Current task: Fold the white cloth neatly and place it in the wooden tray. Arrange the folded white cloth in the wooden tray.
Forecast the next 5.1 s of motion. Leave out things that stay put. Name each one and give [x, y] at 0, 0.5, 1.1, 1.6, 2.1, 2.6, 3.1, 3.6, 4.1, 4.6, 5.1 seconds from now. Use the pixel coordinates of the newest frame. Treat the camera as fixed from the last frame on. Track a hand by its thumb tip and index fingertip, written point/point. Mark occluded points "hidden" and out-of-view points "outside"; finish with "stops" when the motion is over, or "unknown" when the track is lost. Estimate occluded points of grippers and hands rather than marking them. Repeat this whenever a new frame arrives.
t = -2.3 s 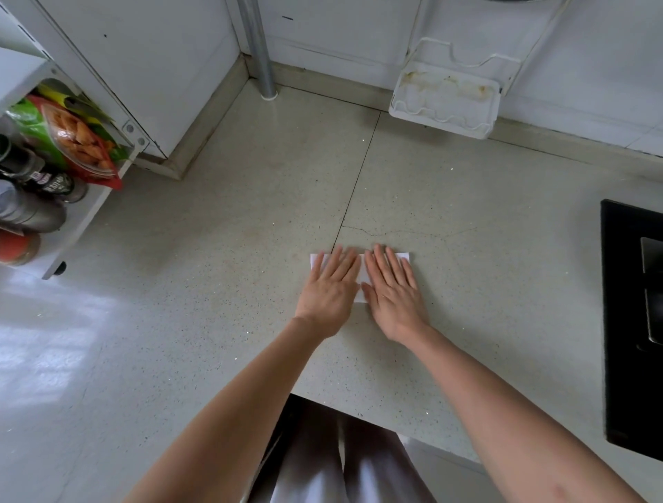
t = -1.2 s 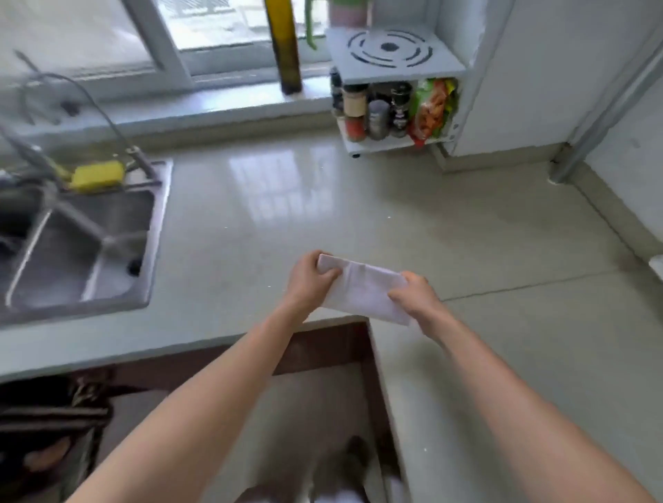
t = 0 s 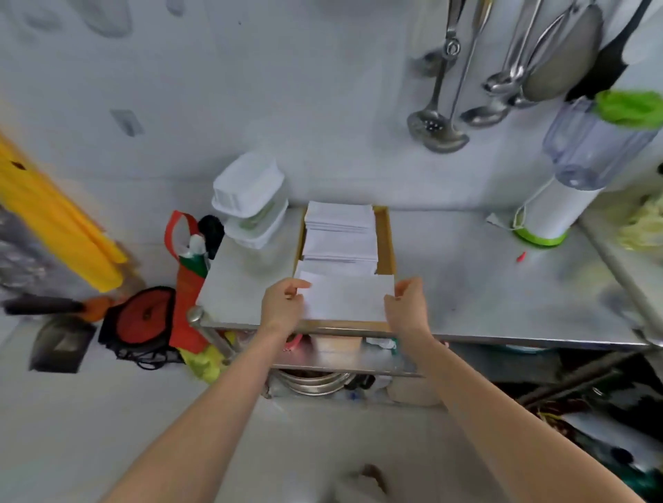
folded white cloth: [346, 298] [336, 230] [337, 236] hidden hidden hidden hidden hidden hidden hidden hidden
stack of folded white cloths: [336, 269] [336, 269] [336, 269] [336, 269] [338, 273] [335, 268] [318, 247] [310, 238] [318, 241] [323, 247] [329, 249]
left hand: [293, 299]/[311, 286] [304, 230]/[308, 215] [315, 235]/[309, 221] [316, 245]/[311, 235] [316, 264]/[304, 269] [324, 263]/[307, 259] [324, 247]/[320, 240] [308, 216]/[307, 221] [311, 220]/[315, 214] [315, 222]/[324, 227] [337, 267]/[329, 245]
right hand: [393, 297]/[395, 289] [375, 234]/[369, 224] [364, 236]/[369, 230] [383, 249]/[387, 250] [361, 269]/[372, 276] [359, 271]/[362, 262] [327, 243]/[349, 209] [321, 254]/[327, 229] [307, 260]/[332, 227] [325, 254]/[343, 233] [331, 240]/[344, 236]

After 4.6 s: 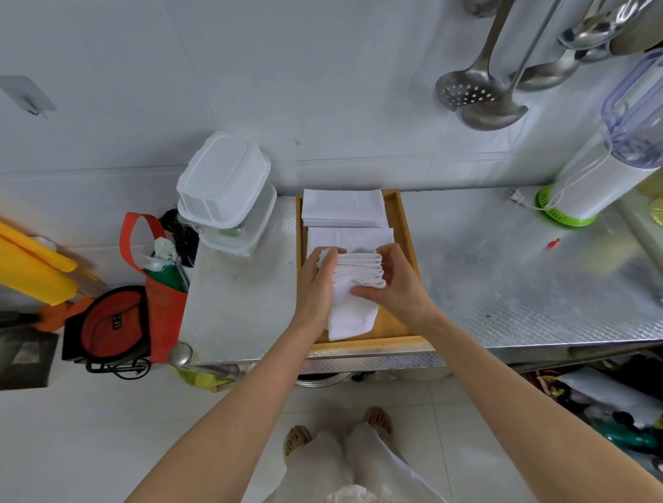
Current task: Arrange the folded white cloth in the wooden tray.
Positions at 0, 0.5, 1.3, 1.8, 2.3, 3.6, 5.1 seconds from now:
stack of folded white cloths: [352, 290] [359, 290] [362, 301] [364, 310] [365, 310] [365, 307] [365, 315]
left hand: [334, 248]/[344, 251] [367, 305]/[350, 272] [339, 316]/[339, 288] [352, 314]/[348, 283] [351, 285]/[337, 298] [335, 339]/[326, 270] [355, 349]/[350, 292]
right hand: [350, 290]/[370, 258] [357, 271]/[372, 262] [384, 297]/[371, 275] [383, 310]/[375, 286] [387, 285]/[394, 279] [398, 330]/[409, 308] [389, 346]/[378, 281]

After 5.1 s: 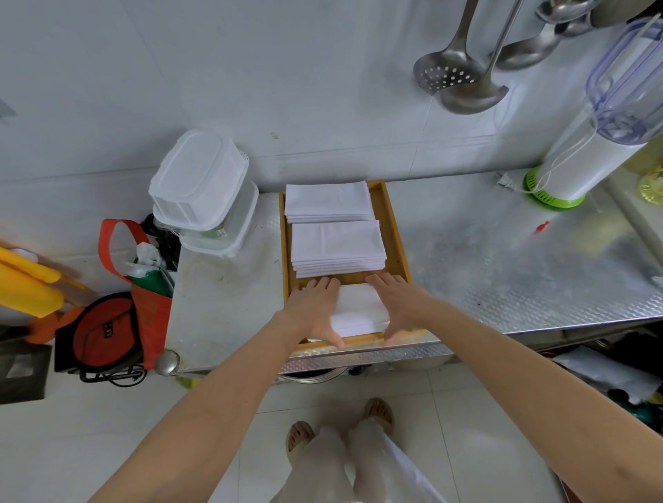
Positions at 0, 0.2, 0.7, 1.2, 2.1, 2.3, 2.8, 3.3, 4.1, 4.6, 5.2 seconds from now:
stack of folded white cloths: [337, 247] [337, 247] [337, 247] [337, 247] [339, 249] [338, 249] [329, 229] [318, 218] [323, 224] [330, 226] [329, 208]
left hand: [344, 346]/[338, 288] [346, 343]/[337, 287] [340, 290]/[334, 274] [340, 301]/[328, 273] [296, 231]/[302, 239] [307, 234]/[298, 240] [328, 222]/[297, 189] [316, 213]/[310, 197] [304, 186]/[307, 182] [313, 187]/[317, 196] [328, 199]/[324, 199]
right hand: [379, 340]/[365, 275] [375, 340]/[360, 268] [366, 293]/[360, 273] [358, 302]/[357, 273] [376, 236]/[384, 243] [366, 237]/[377, 243] [343, 216]/[353, 208] [325, 233]/[342, 191] [314, 234]/[332, 185] [327, 225]/[336, 206] [338, 179]/[346, 172]

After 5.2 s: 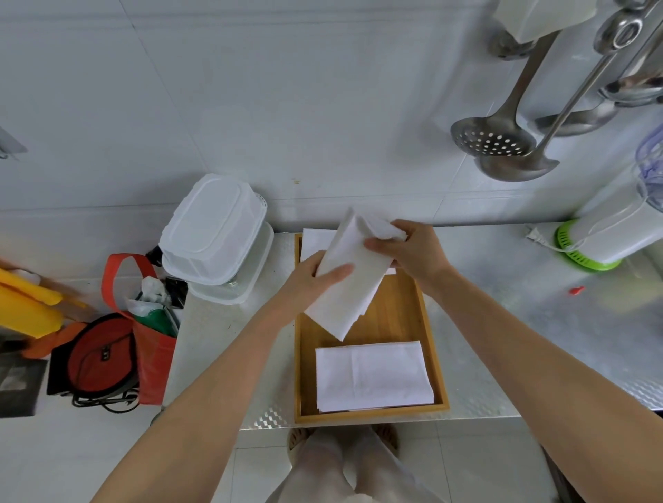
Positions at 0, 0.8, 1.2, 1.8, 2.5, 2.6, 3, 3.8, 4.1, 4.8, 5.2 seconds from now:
stack of folded white cloths: [352, 272] [372, 275] [353, 278] [347, 307] [360, 276] [366, 275] [374, 275] [373, 274] [372, 275] [371, 277] [367, 279]
left hand: [352, 262]/[346, 257] [340, 277]/[339, 282] [323, 273]/[319, 273] [335, 308]/[333, 296] [364, 281]/[340, 243] [378, 279]/[353, 241] [394, 285]/[356, 227] [366, 282]/[345, 261] [361, 278]/[356, 258] [378, 285]/[334, 230] [384, 275]/[359, 243]
right hand: [364, 243]/[373, 235] [409, 236]/[411, 247] [385, 290]/[385, 273] [367, 310]/[361, 275] [355, 281]/[365, 253] [362, 279]/[377, 246] [363, 284]/[378, 241] [376, 274]/[384, 241] [377, 279]/[383, 240] [377, 281]/[377, 246] [371, 279]/[376, 245]

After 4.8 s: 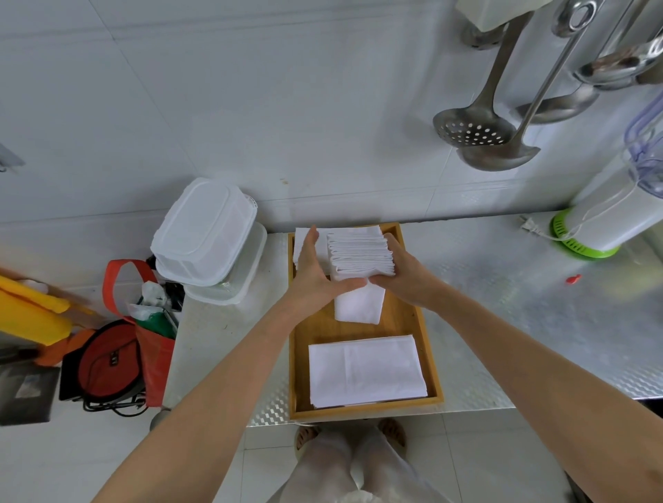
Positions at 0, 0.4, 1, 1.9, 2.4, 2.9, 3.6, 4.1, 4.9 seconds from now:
stack of folded white cloths: [360, 272] [356, 274] [350, 281] [350, 297] [351, 303] [354, 304] [351, 306] [360, 302] [363, 313]
left hand: [366, 279]/[322, 227] [371, 269]/[347, 238] [364, 250]/[341, 243] [311, 283]/[297, 274] [345, 314]/[322, 276] [326, 328]/[333, 273] [329, 329]/[333, 272] [342, 328]/[341, 272] [342, 286]/[335, 290]
right hand: [366, 276]/[365, 241] [361, 274]/[365, 240] [349, 273]/[349, 262] [375, 276]/[385, 252] [367, 280]/[378, 271] [386, 324]/[366, 267] [381, 326]/[359, 273] [379, 324]/[369, 267] [382, 278]/[384, 291]

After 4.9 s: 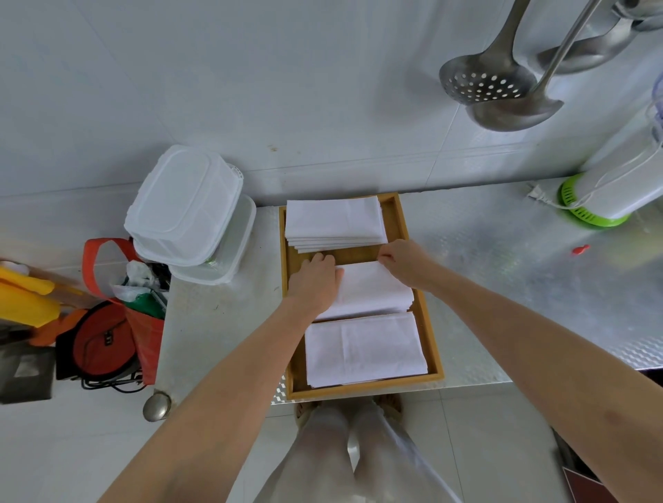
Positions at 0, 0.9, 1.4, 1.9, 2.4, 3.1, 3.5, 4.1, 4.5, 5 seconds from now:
stack of folded white cloths: [336, 223] [336, 223] [336, 223] [331, 212] [325, 200] [312, 187] [293, 189] [289, 180] [286, 187] [290, 188]
left hand: [338, 263]/[331, 267] [348, 296]/[336, 267] [350, 296]/[332, 267] [328, 245]/[301, 207] [322, 222]/[309, 212] [310, 183]/[308, 168] [296, 168]/[292, 160] [293, 166]/[281, 147] [291, 168]/[292, 153] [291, 164]/[294, 156]
right hand: [381, 253]/[383, 267] [361, 291]/[363, 266] [365, 289]/[366, 265] [380, 213]/[392, 216] [354, 211]/[361, 209] [331, 233]/[342, 202] [311, 230]/[321, 195] [305, 218]/[329, 159] [315, 212]/[337, 181] [324, 204]/[336, 174]

